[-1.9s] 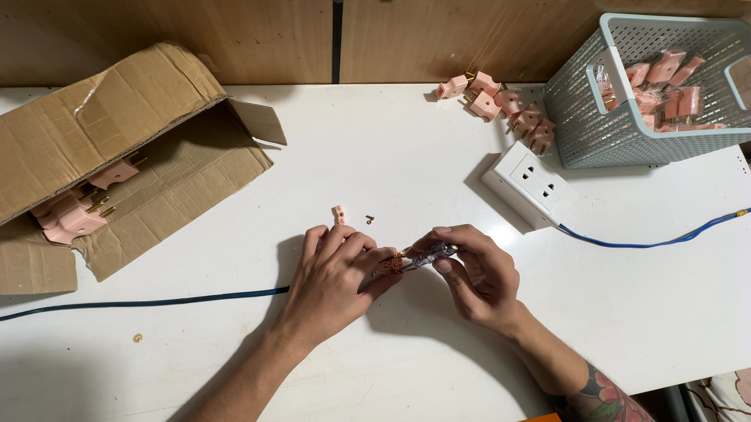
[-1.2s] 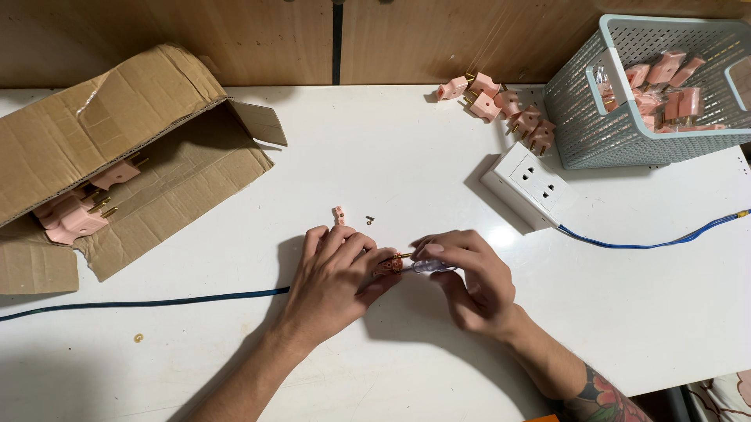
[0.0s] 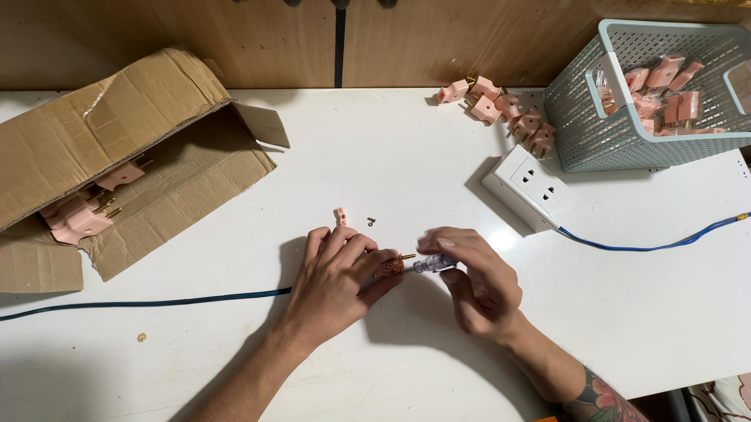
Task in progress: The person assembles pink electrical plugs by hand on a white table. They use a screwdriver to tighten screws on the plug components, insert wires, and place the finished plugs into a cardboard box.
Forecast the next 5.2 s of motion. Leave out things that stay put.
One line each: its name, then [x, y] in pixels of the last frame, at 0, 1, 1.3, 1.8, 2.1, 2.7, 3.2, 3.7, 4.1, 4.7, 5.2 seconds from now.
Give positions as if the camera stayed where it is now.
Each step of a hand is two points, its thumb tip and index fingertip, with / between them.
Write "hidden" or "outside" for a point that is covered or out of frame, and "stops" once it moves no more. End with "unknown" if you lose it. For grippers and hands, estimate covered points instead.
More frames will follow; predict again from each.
clear-handled tester screwdriver: [427, 265] [418, 267] [415, 272] [423, 276] [419, 274] [430, 186] [419, 192] stops
left hand: [402, 276]/[393, 255] [401, 276]/[389, 260] [401, 277]/[388, 260] [403, 281]/[394, 248] [399, 286]/[389, 220] [362, 248]/[356, 224] [347, 242]/[345, 221] [392, 279]/[385, 258] [383, 272]/[384, 251] [371, 262]/[386, 249] [359, 248]/[367, 228]
right hand: [441, 275]/[434, 249] [446, 275]/[434, 256] [439, 277]/[431, 265] [442, 279]/[428, 258] [432, 275]/[424, 245] [450, 201]/[450, 192] [410, 259]/[407, 248] [406, 264]/[407, 253] [399, 284]/[393, 251] [401, 278]/[395, 253] [399, 277]/[399, 252]

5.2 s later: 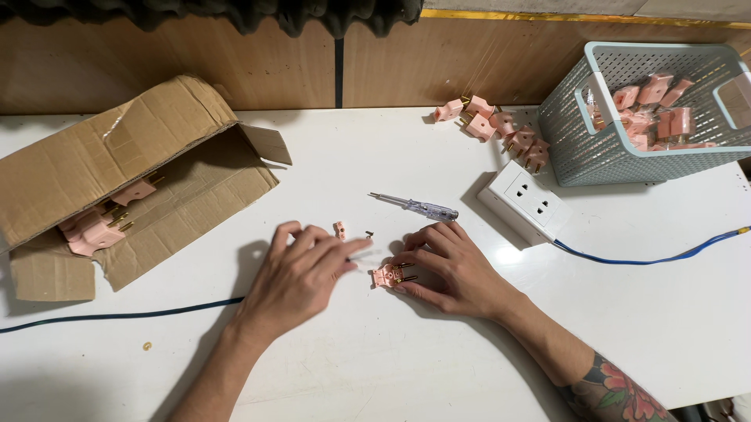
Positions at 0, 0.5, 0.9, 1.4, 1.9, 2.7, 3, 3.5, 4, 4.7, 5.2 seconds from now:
clear-handled tester screwdriver: [415, 205] [415, 205] [415, 205] [415, 205] [415, 205] [415, 205] [417, 204] [478, 227] [444, 267] [429, 272] [415, 272]
dark blue cable with stripped end: [150, 313] [134, 309] [138, 307] [156, 299] stops
small pink cord clamp: [339, 231] [339, 231] [340, 226] [388, 265] [382, 274] [381, 274] [381, 274] [380, 278] hidden hidden hidden
left hand: [355, 260]/[364, 241] [326, 213]/[320, 208] [344, 238]/[336, 222] [398, 275]/[393, 255] [404, 279]/[395, 264] [400, 284]/[398, 267] [401, 283]/[398, 270] [403, 286]/[391, 276] [405, 285]/[384, 274] [401, 288]/[386, 273] [399, 286]/[384, 273]
right hand: [394, 288]/[395, 264] [399, 289]/[395, 261] [411, 281]/[398, 258] [432, 259]/[407, 243] [433, 249]/[411, 235] [438, 220]/[437, 201] [434, 218]/[438, 203] [485, 230]/[477, 213] [454, 273]/[437, 255] [430, 287]/[433, 253] [416, 282]/[414, 266]

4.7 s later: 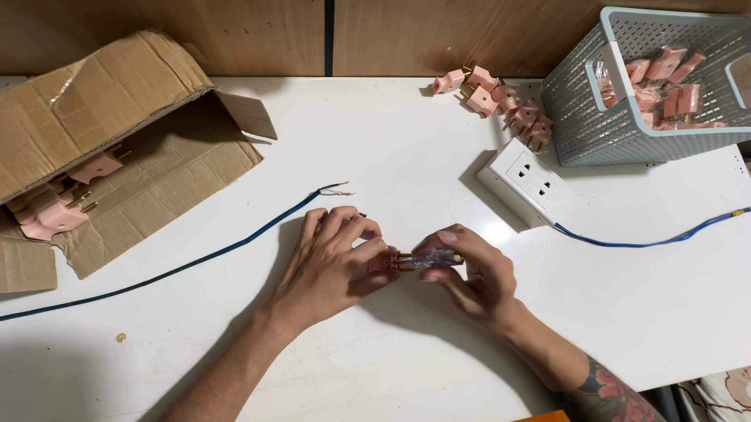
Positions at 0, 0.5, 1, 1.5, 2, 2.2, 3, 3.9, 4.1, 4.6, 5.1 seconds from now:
clear-handled tester screwdriver: [427, 260] [412, 262] [411, 262] [417, 260] [420, 258] [415, 260] [419, 262] [417, 256] [445, 235] [444, 179] [417, 184]
pink plug cover: hidden hidden hidden hidden hidden hidden hidden hidden hidden [317, 243] [357, 247]
left hand: [396, 276]/[380, 260] [393, 273]/[378, 260] [394, 274]/[380, 262] [390, 274]/[380, 258] [392, 276]/[379, 261] [394, 274]/[380, 260] [388, 274]/[380, 258] [390, 275]/[389, 252] [391, 271]/[385, 242] [332, 259]/[319, 236] [356, 244]/[359, 245]
right hand: [428, 276]/[432, 240] [413, 271]/[411, 256] [419, 270]/[412, 244] [417, 263]/[417, 253] [427, 269]/[425, 245] [426, 263]/[423, 247] [420, 270]/[419, 252] [416, 262]/[419, 240] [452, 239]/[472, 221] [457, 193]/[469, 178] [420, 219]/[424, 193]

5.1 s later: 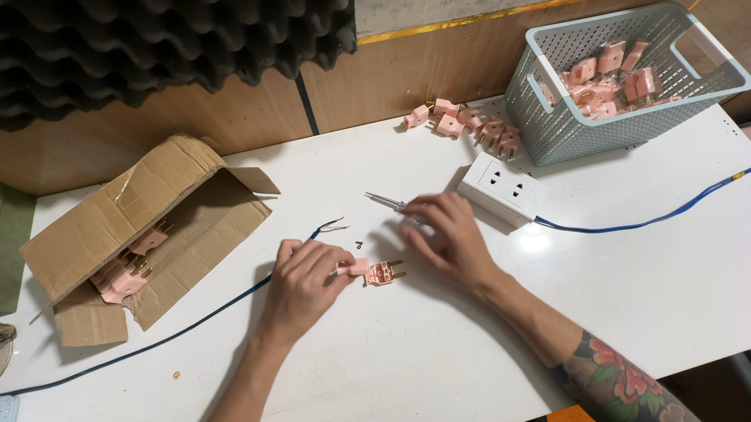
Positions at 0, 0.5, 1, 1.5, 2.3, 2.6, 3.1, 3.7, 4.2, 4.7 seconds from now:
pink plug body with brass pins: [380, 274] [380, 280] [381, 276] [380, 277] [367, 254] [330, 224] [338, 229] [358, 251] [365, 252] [338, 231]
pink plug cover: [356, 268] [375, 271] [377, 273] [375, 273] [363, 250] [326, 224] [333, 231] [354, 252] [361, 253] [334, 232]
left hand: [353, 266]/[354, 266] [377, 282]/[367, 267] [370, 292]/[358, 263] [367, 286]/[359, 264] [351, 260]/[347, 260] [321, 237]/[316, 241] [321, 240]/[321, 246] [343, 253]/[348, 262] [349, 257]/[354, 264] [335, 246]/[334, 233]
right hand: [403, 235]/[402, 213] [387, 282]/[375, 262] [386, 284]/[379, 263] [384, 287]/[377, 265] [387, 267]/[381, 247] [378, 245]/[371, 241] [366, 249]/[370, 243] [371, 249]/[370, 244] [363, 258]/[359, 237] [375, 236]/[370, 224]

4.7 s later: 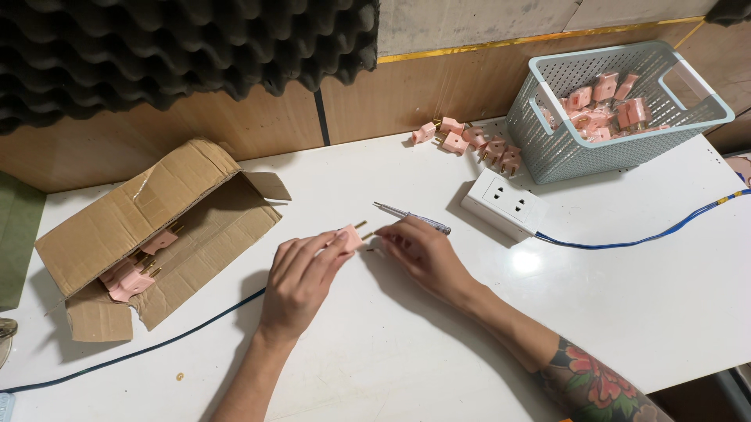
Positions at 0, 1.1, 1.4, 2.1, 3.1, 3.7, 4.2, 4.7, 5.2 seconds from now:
clear-handled tester screwdriver: [412, 217] [412, 217] [412, 217] [407, 234] [390, 260] [387, 262] [381, 249] [389, 257] [403, 261]
pink plug body with brass pins: [349, 239] [367, 241] [371, 244] [332, 227] [341, 231] [338, 232] [331, 231] [357, 257] [362, 269]
pink plug cover: [347, 239] [365, 241] [370, 244] [332, 227] [341, 231] [338, 232] [331, 231] [357, 257] [362, 269]
left hand: [348, 252]/[347, 239] [363, 255]/[368, 250] [368, 260]/[373, 251] [324, 237]/[332, 232] [338, 244]/[339, 235] [334, 244]/[333, 244] [332, 249]/[325, 245] [354, 276]/[345, 274] [357, 280]/[349, 283]
right hand: [384, 245]/[379, 234] [379, 250]/[379, 247] [383, 247]/[391, 239] [406, 243]/[408, 229] [393, 263]/[390, 255] [388, 266]/[389, 257] [393, 261]/[386, 242] [395, 265]/[384, 250] [402, 266]/[396, 254]

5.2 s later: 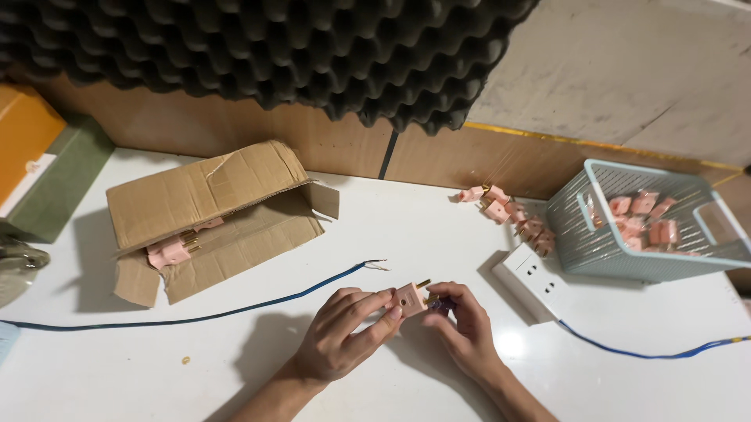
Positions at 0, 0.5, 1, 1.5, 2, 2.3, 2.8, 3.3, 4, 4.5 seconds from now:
clear-handled tester screwdriver: [437, 305] [446, 303] [434, 300] [443, 299] [434, 299] [435, 298] [430, 297] [423, 296] [440, 281] [422, 283]
pink plug body with brass pins: [410, 300] [415, 303] [413, 299] [398, 301] [409, 304] [409, 299] [405, 289] [409, 286] [397, 276] [376, 254]
pink plug cover: [410, 300] [415, 303] [413, 299] [398, 301] [409, 304] [409, 299] [405, 289] [409, 286] [397, 276] [376, 251]
left hand: [399, 309]/[397, 310] [396, 317]/[403, 314] [403, 314]/[401, 311] [387, 307]/[391, 314] [398, 316]/[401, 316] [397, 309]/[401, 310] [394, 305]/[394, 304] [396, 297]/[396, 299] [380, 288]/[381, 284] [373, 272]/[350, 226]
right hand: [434, 309]/[430, 295] [436, 307]/[441, 300] [424, 307]/[430, 299] [437, 304]/[432, 299] [441, 304]/[426, 300] [428, 303]/[429, 298] [424, 305]/[420, 298] [433, 301]/[422, 304] [436, 282]/[426, 258] [378, 269]/[378, 243]

